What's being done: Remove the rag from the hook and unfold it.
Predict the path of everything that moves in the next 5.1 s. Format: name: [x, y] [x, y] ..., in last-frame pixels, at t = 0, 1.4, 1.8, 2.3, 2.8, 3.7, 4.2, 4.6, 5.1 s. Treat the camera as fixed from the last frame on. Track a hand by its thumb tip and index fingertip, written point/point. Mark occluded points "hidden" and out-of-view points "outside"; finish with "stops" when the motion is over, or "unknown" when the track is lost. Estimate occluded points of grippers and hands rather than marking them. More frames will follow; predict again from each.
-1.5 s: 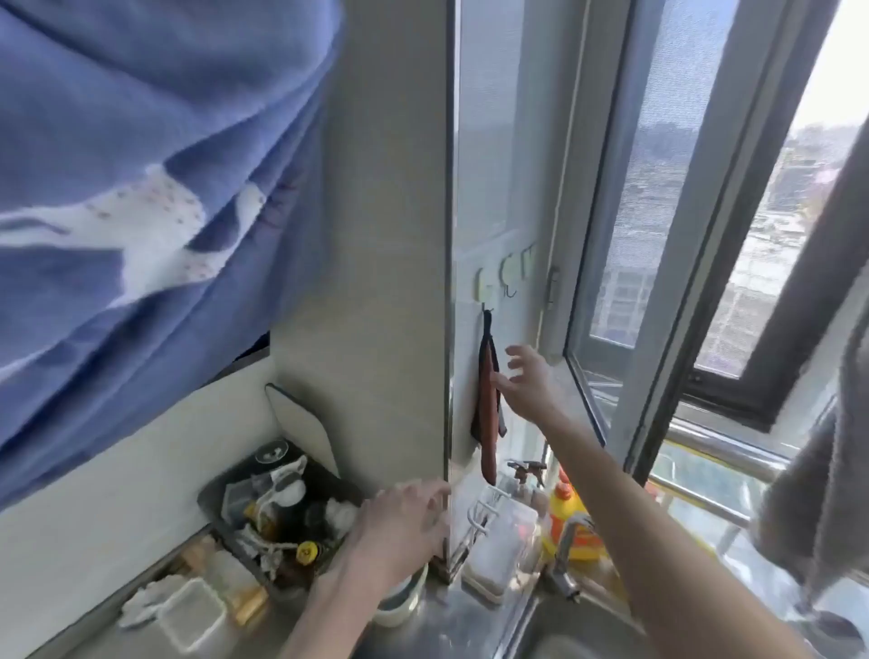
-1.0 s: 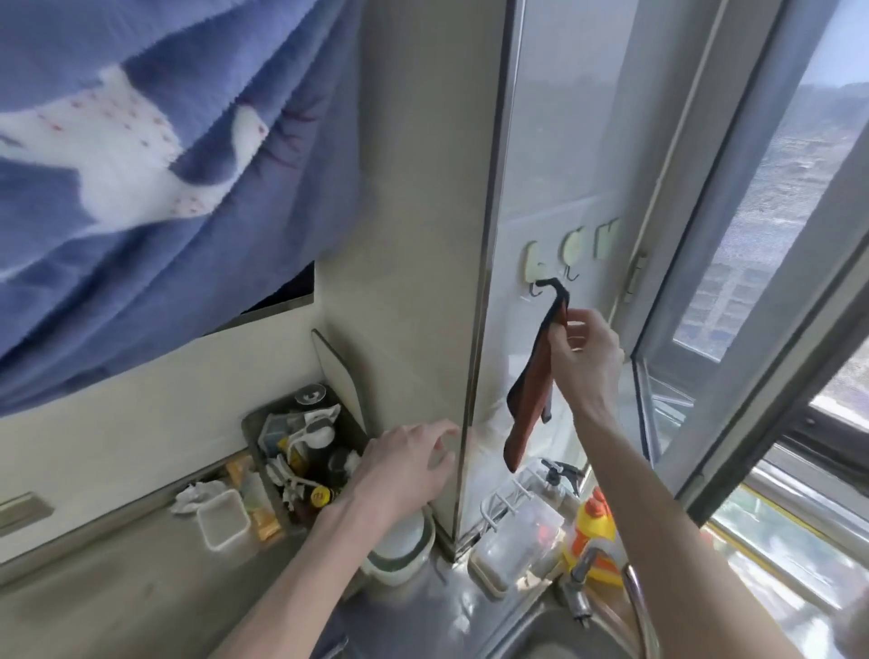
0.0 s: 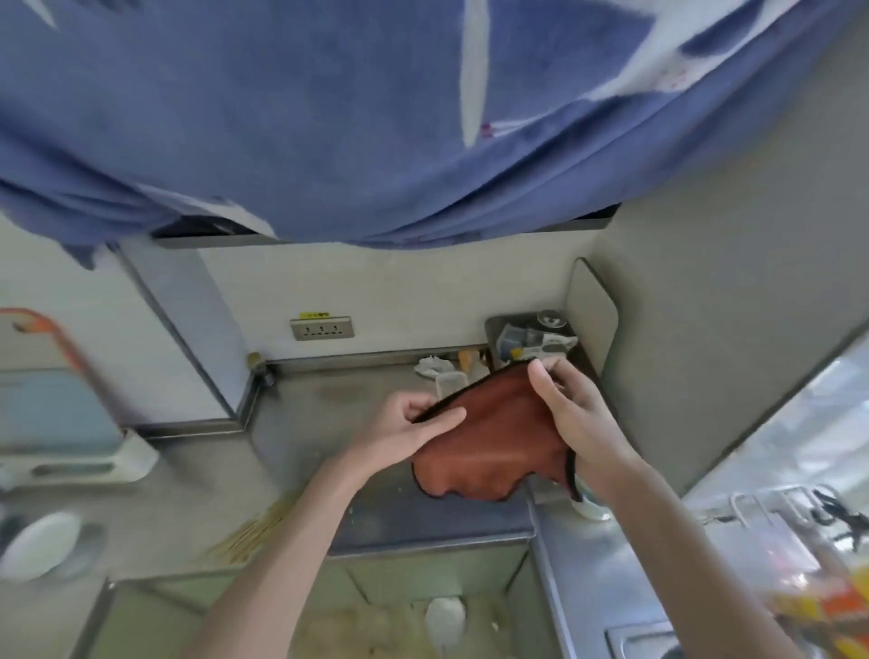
reddish-brown rag with black trim: [496, 435] [302, 408] [301, 417] [288, 392] [282, 393] [271, 371] [278, 374] [288, 379] [250, 374]
left hand: [466, 407]/[462, 414] [234, 418]/[231, 381] [230, 397]/[206, 370] [200, 396]/[188, 352] [184, 390]/[197, 370] [176, 361]/[177, 353] [192, 376]/[209, 370] [230, 368]/[251, 362] [255, 367]/[267, 359]
right hand: [531, 359]/[529, 386] [346, 363]/[361, 328] [350, 392]/[351, 356] [353, 359]/[356, 341] [335, 356]/[336, 339] [326, 332]/[326, 319] [343, 343]/[334, 333] [314, 340]/[328, 340] [254, 377]/[222, 374]

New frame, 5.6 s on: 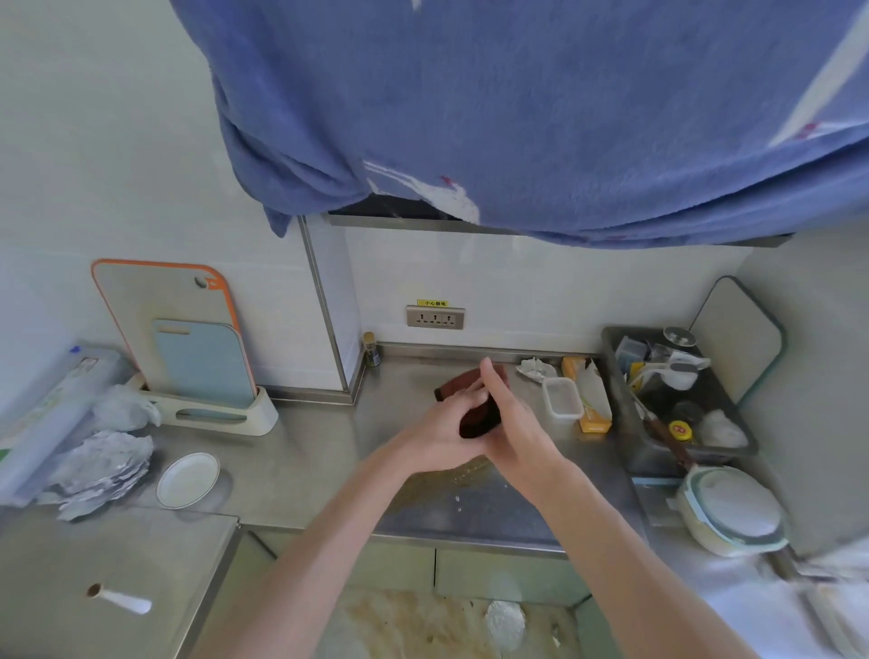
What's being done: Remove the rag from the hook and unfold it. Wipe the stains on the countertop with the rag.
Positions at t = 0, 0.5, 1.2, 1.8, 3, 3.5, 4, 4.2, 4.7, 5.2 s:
reddish-brown rag with black trim: [472, 404] [547, 450] [534, 479] [491, 511] [340, 510] [390, 427] [359, 477] [408, 439] [410, 436] [529, 446]
left hand: [498, 428]/[504, 388] [376, 452]/[388, 420] [301, 530]/[321, 470] [301, 529]/[322, 466] [303, 527]/[315, 464] [301, 532]/[310, 462] [302, 532]/[305, 455] [302, 531]/[305, 455] [302, 528]/[304, 452] [337, 511]/[345, 439]
right hand: [479, 366]/[463, 381] [564, 436]/[559, 442] [538, 465]/[541, 469] [467, 518]/[492, 502] [334, 535]/[326, 513] [376, 442]/[377, 421] [353, 499]/[343, 482] [398, 454]/[396, 435] [399, 453]/[394, 433] [515, 448]/[524, 430]

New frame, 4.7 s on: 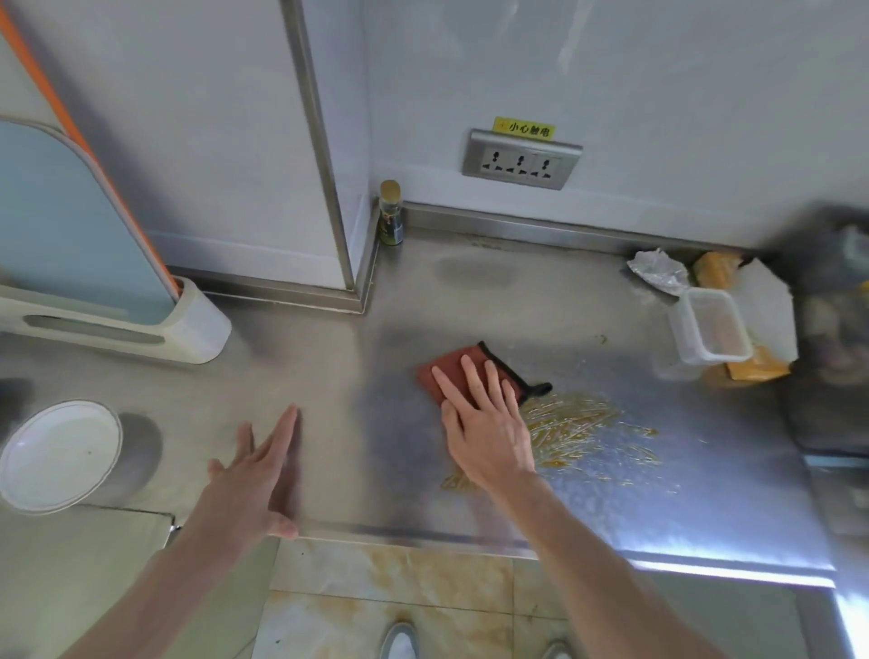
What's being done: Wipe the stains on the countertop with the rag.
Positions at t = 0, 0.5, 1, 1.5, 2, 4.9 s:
reddish-brown rag with black trim: [470, 378] [664, 404] [527, 335] [725, 437] [458, 455] [563, 488]
left hand: [294, 528]/[286, 402] [352, 503]/[359, 381] [348, 501]/[361, 377] [332, 519]/[360, 388] [349, 504]/[364, 377] [318, 530]/[361, 416]
right hand: [452, 405]/[441, 369] [641, 405]/[651, 373] [502, 357]/[503, 323] [708, 437]/[705, 405] [435, 497]/[420, 451] [541, 539]/[537, 486]

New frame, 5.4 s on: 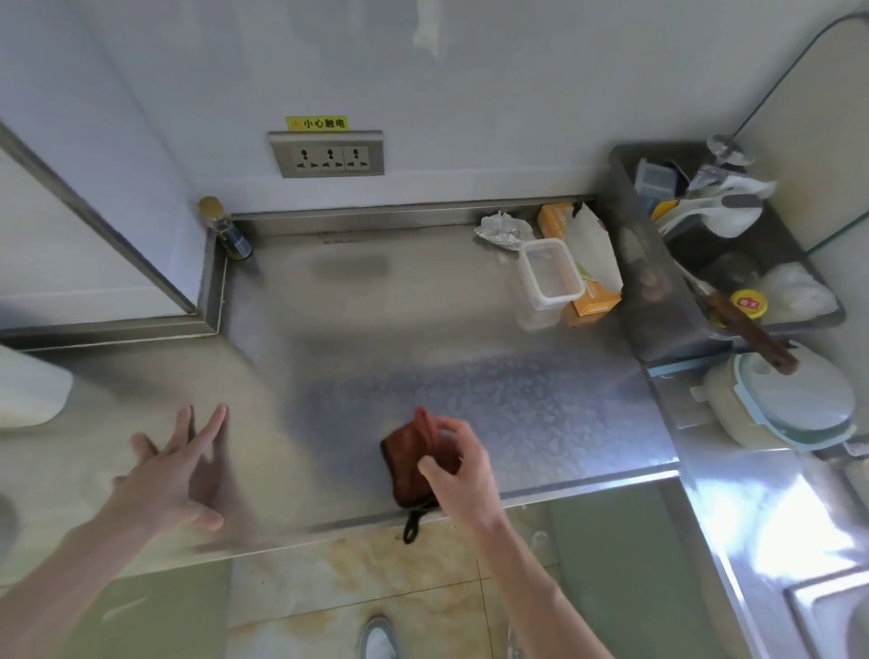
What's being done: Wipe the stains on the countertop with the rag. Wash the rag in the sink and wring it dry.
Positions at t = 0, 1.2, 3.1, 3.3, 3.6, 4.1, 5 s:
reddish-brown rag with black trim: [414, 462] [455, 467] hidden hidden outside outside outside
right hand: [430, 465]/[426, 429] [465, 510]/[448, 465] unknown

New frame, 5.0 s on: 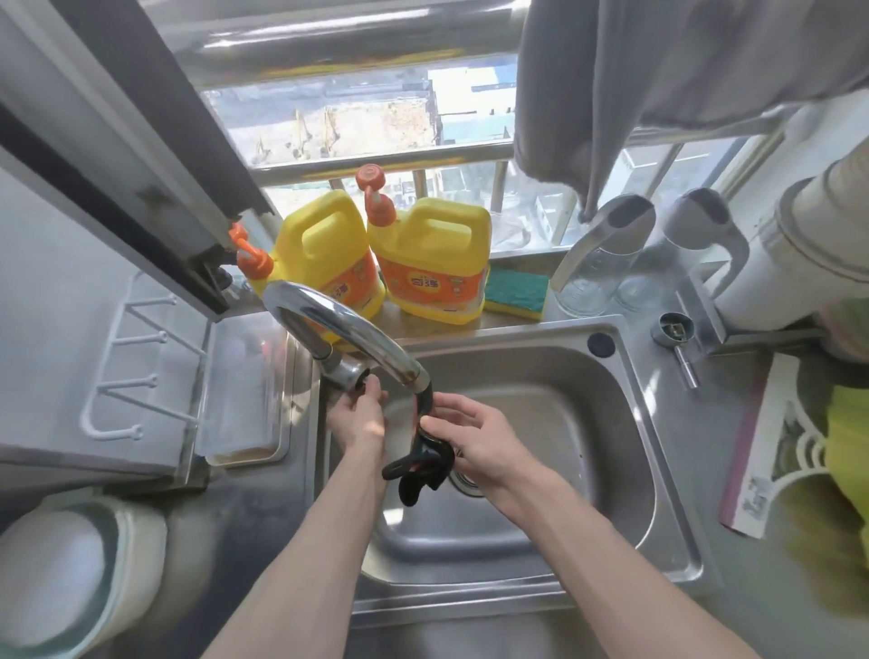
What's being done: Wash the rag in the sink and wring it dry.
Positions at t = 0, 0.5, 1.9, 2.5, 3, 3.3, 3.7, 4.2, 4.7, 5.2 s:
reddish-brown rag with black trim: [422, 459] [431, 457] [456, 459] [458, 463] [444, 448] [453, 441] [462, 443] [473, 441] [463, 455] [469, 471]
left hand: [374, 378]/[376, 380] [374, 388]/[373, 380] [458, 416]/[479, 432] [432, 424]/[460, 431] [436, 456]/[455, 441] [452, 435]/[471, 431] [448, 439]/[442, 423] [457, 451]/[463, 426] [447, 391]/[481, 429] [469, 409]/[489, 426]
right hand: [422, 422]/[420, 402] [429, 427]/[426, 408] [459, 436]/[454, 413] [473, 424]/[463, 429] [459, 437]/[468, 432] [455, 437]/[471, 428] [490, 429]/[488, 420] [498, 424]/[500, 414] [469, 416]/[469, 434] [455, 408]/[449, 427]

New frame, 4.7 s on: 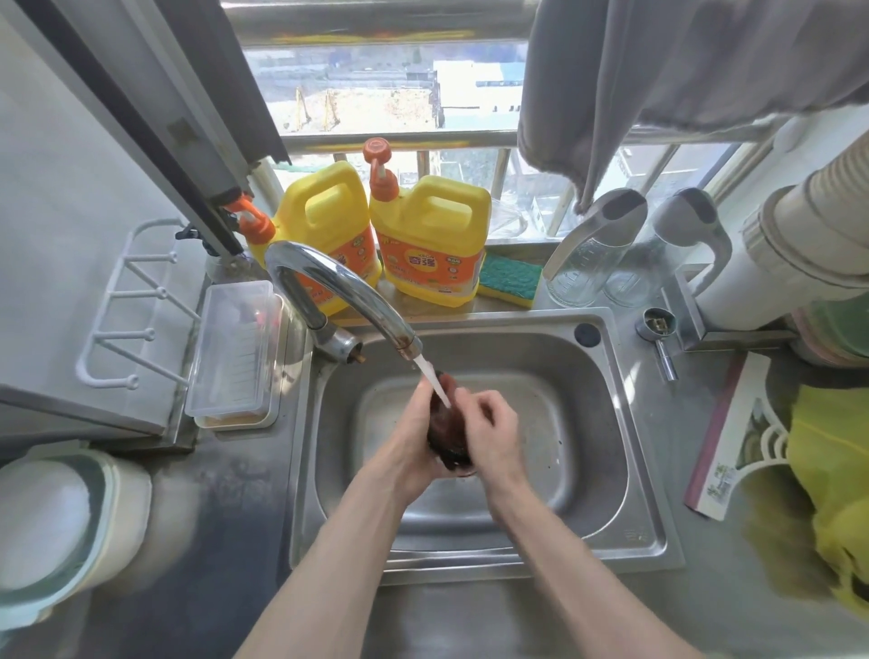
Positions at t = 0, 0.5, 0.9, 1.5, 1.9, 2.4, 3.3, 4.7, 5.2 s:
reddish-brown rag with black trim: [449, 428] [454, 446] [457, 458] [449, 432] [446, 427] [458, 434] [439, 433] hidden [458, 472]
left hand: [438, 367]/[469, 404] [457, 387]/[476, 403] [442, 397]/[466, 432] [439, 451]/[423, 418] [415, 437]/[431, 406] [423, 436]/[415, 429] [423, 440]/[450, 413] [455, 405]/[470, 411] [453, 405]/[473, 426]
right hand: [457, 392]/[457, 409] [444, 382]/[438, 401] [459, 389]/[446, 411] [451, 432]/[462, 391] [478, 407]/[463, 410] [492, 402]/[495, 391] [466, 381]/[457, 408] [441, 399]/[438, 416] [457, 385]/[441, 426]

